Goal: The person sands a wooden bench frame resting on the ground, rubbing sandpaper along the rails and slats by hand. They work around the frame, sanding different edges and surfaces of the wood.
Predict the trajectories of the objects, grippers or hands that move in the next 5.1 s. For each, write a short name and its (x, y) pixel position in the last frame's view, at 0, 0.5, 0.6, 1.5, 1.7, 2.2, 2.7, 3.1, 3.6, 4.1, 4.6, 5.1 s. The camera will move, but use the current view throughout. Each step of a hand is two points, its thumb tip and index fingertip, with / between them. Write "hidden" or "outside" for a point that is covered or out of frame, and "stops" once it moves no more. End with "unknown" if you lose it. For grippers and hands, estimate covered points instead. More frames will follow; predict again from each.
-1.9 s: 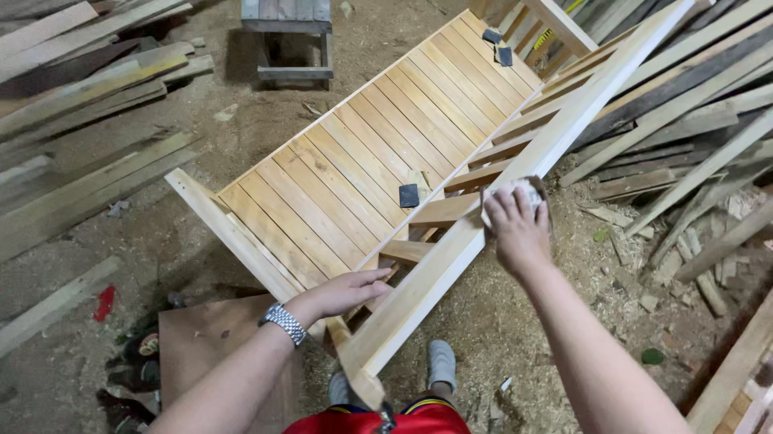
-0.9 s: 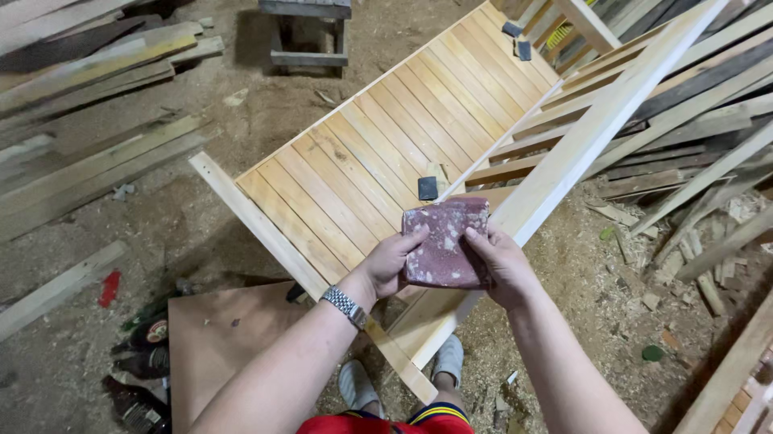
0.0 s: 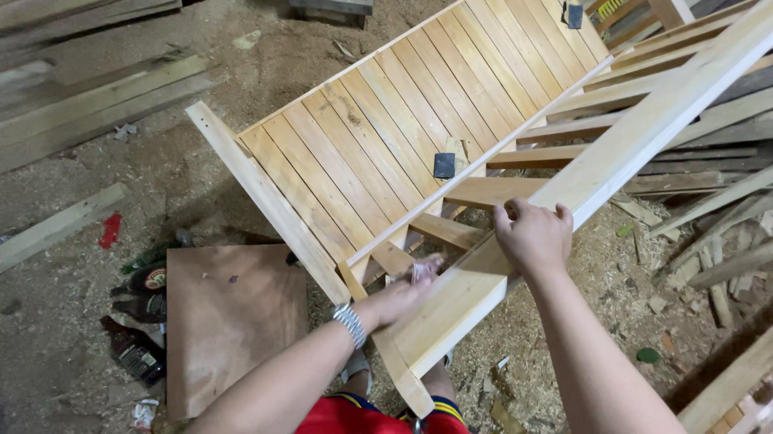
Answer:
folded reddish sandpaper sheet: (423, 271) (410, 295) (408, 277) (405, 266) (401, 264) (404, 267) (392, 270) (397, 270) (406, 264) (401, 264) (405, 275) (408, 269)
left hand: (424, 282)/(426, 291) (409, 302)/(415, 313) (413, 292)/(409, 302) (414, 276)/(407, 278) (416, 274)/(413, 278) (418, 269)/(420, 276) (408, 267)/(400, 264) (418, 279)/(416, 282) (423, 272)/(422, 278) (418, 273)/(412, 265) (423, 282)/(426, 289) (432, 271)/(440, 261)
right hand: (497, 209)/(508, 211) (468, 236)/(477, 236) (461, 242)/(470, 237) (464, 229)/(472, 229) (459, 226)/(468, 223) (463, 234)/(470, 231) (479, 238)/(485, 240) (480, 239)/(485, 241) (476, 240)/(482, 244) (473, 241)/(480, 239) (469, 239)/(478, 237) (469, 243)/(479, 244)

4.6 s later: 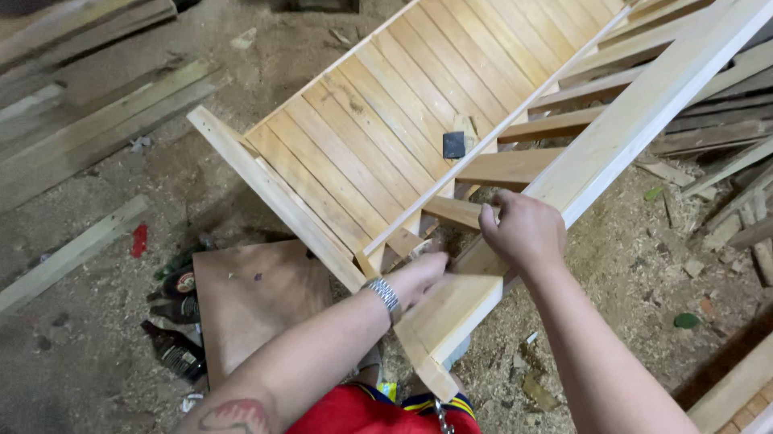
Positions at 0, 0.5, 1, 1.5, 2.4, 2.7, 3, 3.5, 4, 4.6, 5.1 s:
folded reddish sandpaper sheet: (425, 251) (427, 244) (422, 242) (428, 254) (413, 243) (404, 244) (425, 257) (425, 252) (402, 239) (397, 238) (393, 238)
left hand: (444, 256)/(448, 263) (451, 243)/(460, 233) (441, 247)/(455, 229) (442, 268)/(443, 248) (435, 244)/(432, 236) (428, 244)/(433, 235) (437, 260)/(444, 245) (441, 254)/(447, 244) (429, 233)/(428, 224) (415, 231)/(416, 226) (410, 236)/(413, 236)
right hand: (486, 206)/(496, 203) (486, 209)/(497, 210) (485, 208)/(493, 208) (484, 206)/(495, 205) (479, 212)/(492, 210) (478, 212)/(492, 209) (480, 215)/(495, 211) (481, 213)/(497, 208) (479, 212)/(492, 209) (482, 215)/(495, 216) (480, 217)/(494, 219)

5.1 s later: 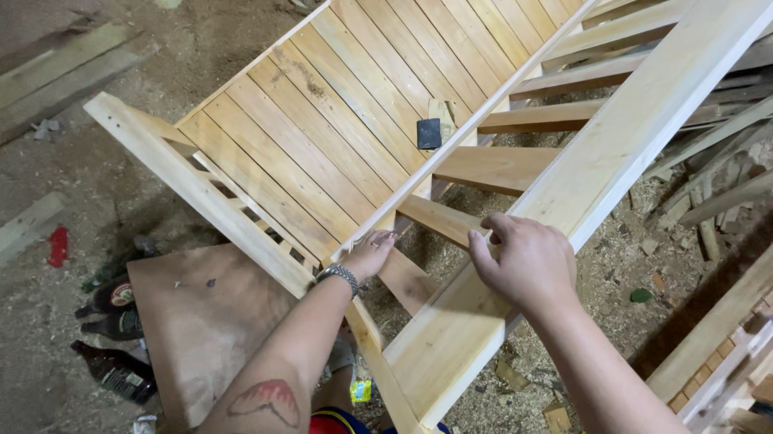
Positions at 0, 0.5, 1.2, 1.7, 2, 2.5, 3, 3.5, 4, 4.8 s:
folded reddish sandpaper sheet: (372, 241) (370, 242) (379, 247) (380, 246) (376, 245) (390, 251) (396, 254) (386, 251) (396, 257) (373, 236)
left hand: (392, 239)/(394, 237) (389, 240)/(395, 241) (396, 249)/(405, 256) (398, 251)/(405, 259) (395, 250)/(405, 250) (393, 258)/(405, 243) (406, 260)/(416, 243) (403, 258)/(416, 249) (413, 263)/(413, 246) (386, 228)/(392, 219)

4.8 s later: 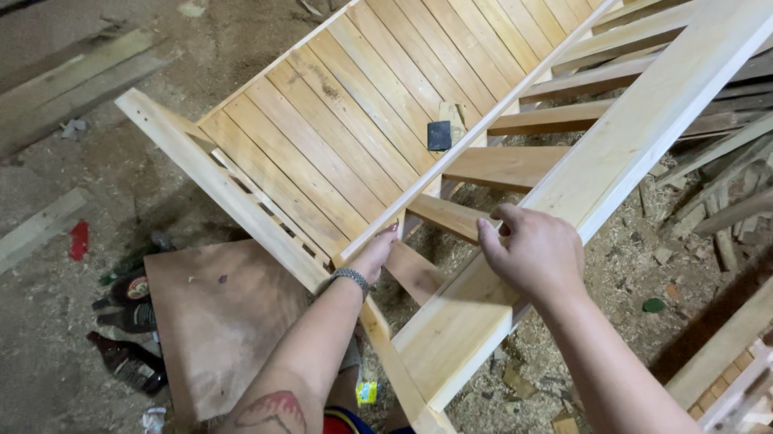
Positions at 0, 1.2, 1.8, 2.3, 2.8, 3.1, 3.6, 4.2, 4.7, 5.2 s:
folded reddish sandpaper sheet: (386, 235) (409, 248) (384, 310) (380, 313) (377, 319) (350, 307) (368, 301) (361, 308) (377, 301) (371, 301)
left hand: (400, 227)/(405, 219) (419, 251)/(424, 236) (378, 316)/(395, 297) (381, 316)/(391, 307) (368, 342)/(395, 312) (358, 335)/(383, 292) (373, 331)/(392, 297) (379, 335)/(397, 310) (370, 315)/(394, 300) (372, 335)/(389, 297)
right hand: (483, 223)/(501, 228) (485, 221)/(501, 223) (484, 214)/(500, 216) (485, 212)/(499, 215) (485, 212)/(498, 212) (486, 209)/(500, 207) (487, 208)/(502, 207) (485, 210)/(498, 209) (451, 245)/(464, 238) (457, 239)/(472, 236)

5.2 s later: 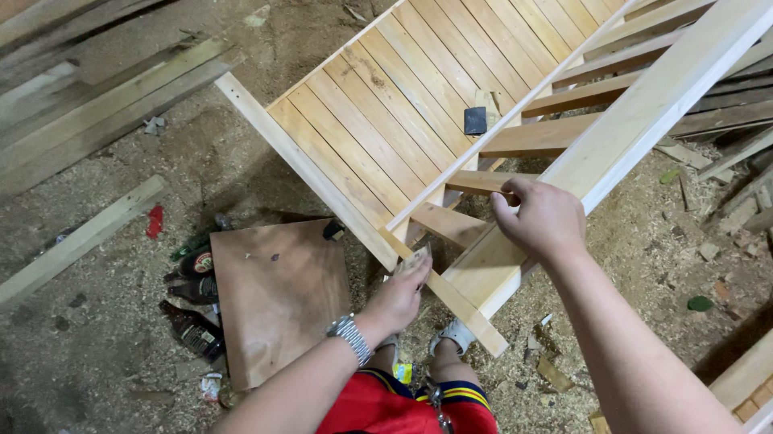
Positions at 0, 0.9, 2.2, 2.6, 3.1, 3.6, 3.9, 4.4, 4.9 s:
folded reddish sandpaper sheet: (414, 262) (408, 263) (404, 266) (402, 267) (401, 271) (403, 273) (392, 264) (406, 282) (399, 262)
left hand: (415, 292)/(430, 258) (416, 285)/(423, 252) (411, 282)/(423, 253) (412, 294)/(416, 252) (416, 297)/(412, 257) (408, 277)/(406, 252) (410, 275)/(402, 245) (415, 287)/(404, 259) (403, 271)/(408, 245)
right hand: (495, 197)/(508, 198) (491, 200)/(503, 199) (488, 199)/(500, 195) (486, 201)/(497, 197) (474, 205)/(486, 201) (460, 212)/(472, 204) (454, 210)/(466, 200) (452, 208)/(461, 196) (453, 204)/(463, 198)

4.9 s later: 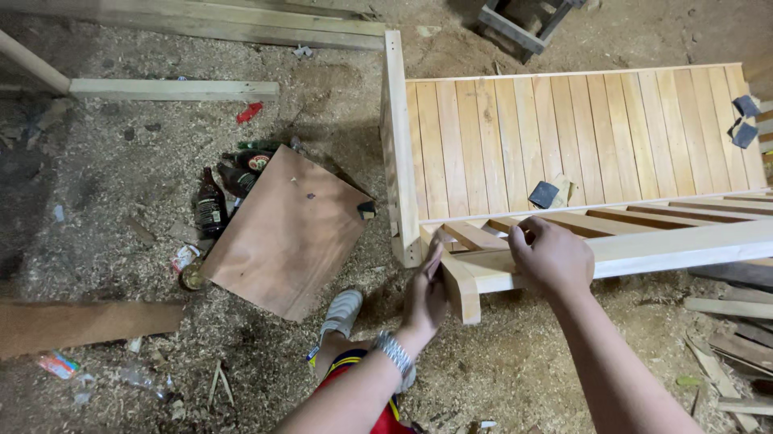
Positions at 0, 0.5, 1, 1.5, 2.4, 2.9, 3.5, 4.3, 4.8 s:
folded reddish sandpaper sheet: (435, 251) (441, 261) (445, 271) (447, 262) (452, 258) (445, 260) (445, 261) (441, 258) (439, 262)
left hand: (435, 258)/(450, 244) (442, 283)/(447, 253) (441, 306)/(451, 261) (440, 299)/(461, 256) (444, 288)/(471, 252) (454, 276)/(483, 257) (442, 277)/(467, 267) (436, 267)/(459, 258) (436, 277)/(443, 278)
right hand: (512, 229)/(520, 235) (512, 228)/(523, 235) (514, 229)/(522, 236) (515, 229)/(523, 236) (517, 229)/(526, 235) (518, 229)/(528, 236) (525, 232)/(533, 236) (531, 246)/(541, 251) (534, 249)/(542, 253)

